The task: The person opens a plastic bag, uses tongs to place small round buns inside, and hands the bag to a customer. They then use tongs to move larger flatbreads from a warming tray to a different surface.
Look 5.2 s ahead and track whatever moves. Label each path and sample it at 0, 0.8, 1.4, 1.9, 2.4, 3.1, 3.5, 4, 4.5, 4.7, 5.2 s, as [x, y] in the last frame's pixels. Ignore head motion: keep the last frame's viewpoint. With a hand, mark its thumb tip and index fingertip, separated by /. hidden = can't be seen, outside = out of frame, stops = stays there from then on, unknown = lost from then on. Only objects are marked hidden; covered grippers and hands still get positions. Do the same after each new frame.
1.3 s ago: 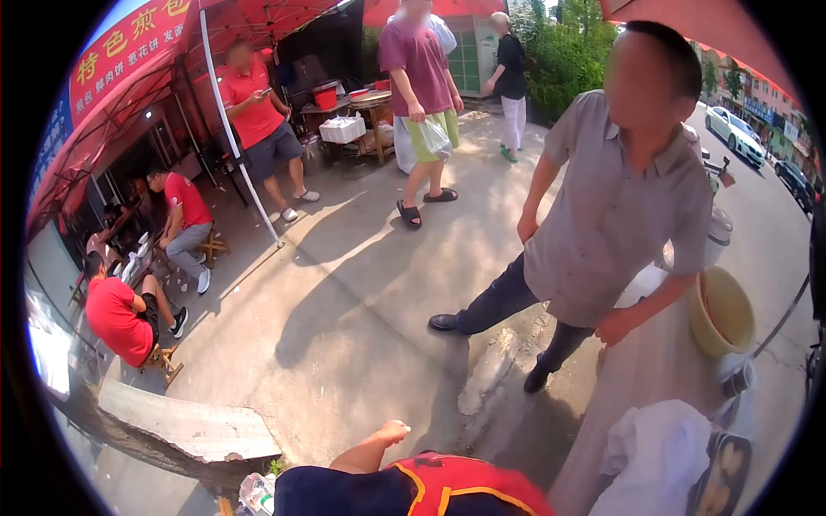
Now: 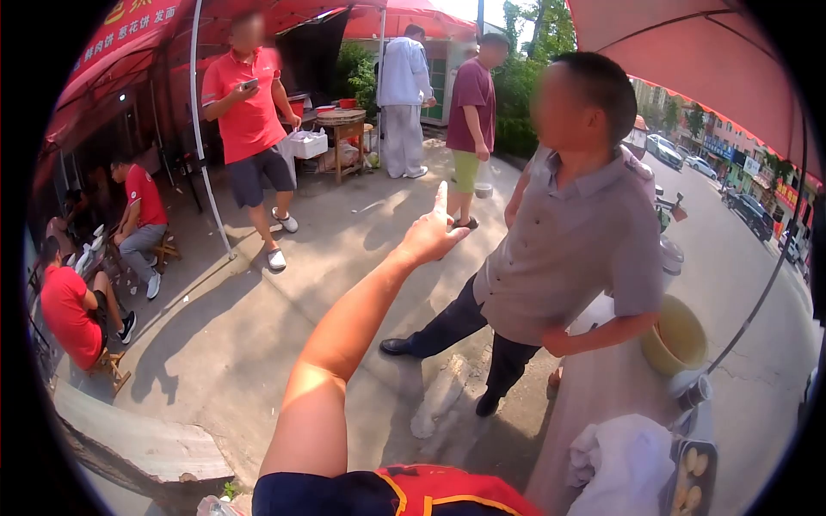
left hand: [471, 232]/[440, 183] [456, 221]/[428, 174] unknown

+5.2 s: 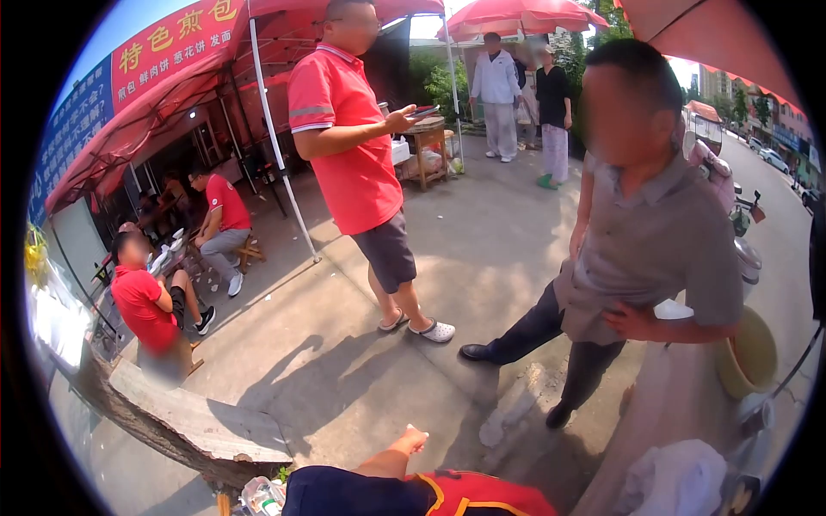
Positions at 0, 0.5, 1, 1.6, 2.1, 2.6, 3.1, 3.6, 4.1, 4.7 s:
left hand: [427, 435]/[414, 429] [438, 436]/[426, 430] [460, 437]/[447, 428] [488, 432]/[479, 427] [500, 427]/[486, 413] [502, 434]/[487, 415] [494, 426]/[487, 427] [494, 435]/[488, 430] [477, 439]/[465, 426] [398, 403]/[394, 407]

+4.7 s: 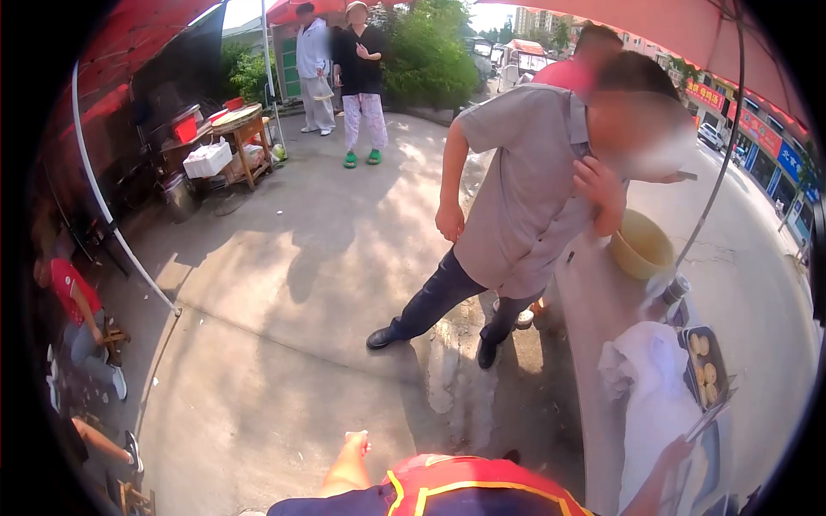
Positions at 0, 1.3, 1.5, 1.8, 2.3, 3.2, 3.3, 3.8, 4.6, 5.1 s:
long metal tongs: [707, 419] [723, 430] [714, 435] [712, 435] [712, 421] [703, 425] [702, 425] [697, 428] [706, 406] [706, 410]
left hand: [367, 431]/[364, 437] [368, 419]/[368, 422] [368, 420]/[368, 424] [368, 420]/[368, 424] [366, 427]/[366, 430] [360, 432]/[360, 434] [361, 434]/[362, 436] [366, 438]/[367, 440] [461, 417]/[453, 413] [478, 412]/[467, 409]
right hand: [685, 438]/[694, 440] [682, 454]/[694, 458] [679, 452]/[685, 460] [677, 448]/[681, 457] [676, 442]/[680, 451] [668, 444]/[674, 451] [668, 446]/[674, 453] [661, 450]/[667, 455] [688, 427]/[693, 431] [691, 428]/[702, 429]

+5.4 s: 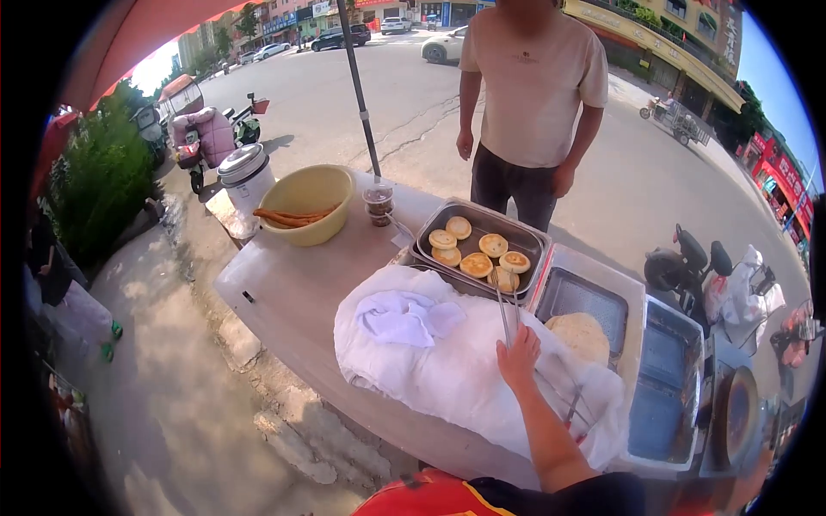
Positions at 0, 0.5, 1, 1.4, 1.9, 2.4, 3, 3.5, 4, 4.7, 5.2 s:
left hand: [310, 502]/[305, 503] outside [312, 515]/outside [313, 507]/[306, 506] outside outside unknown
right hand: [502, 345]/[523, 325] [495, 347]/[515, 325] [503, 343]/[521, 320] [507, 335]/[525, 310] [472, 307]/[494, 283] [289, 430]/[284, 395] outside outside outside [353, 478]/[332, 460] [390, 436]/[378, 412]

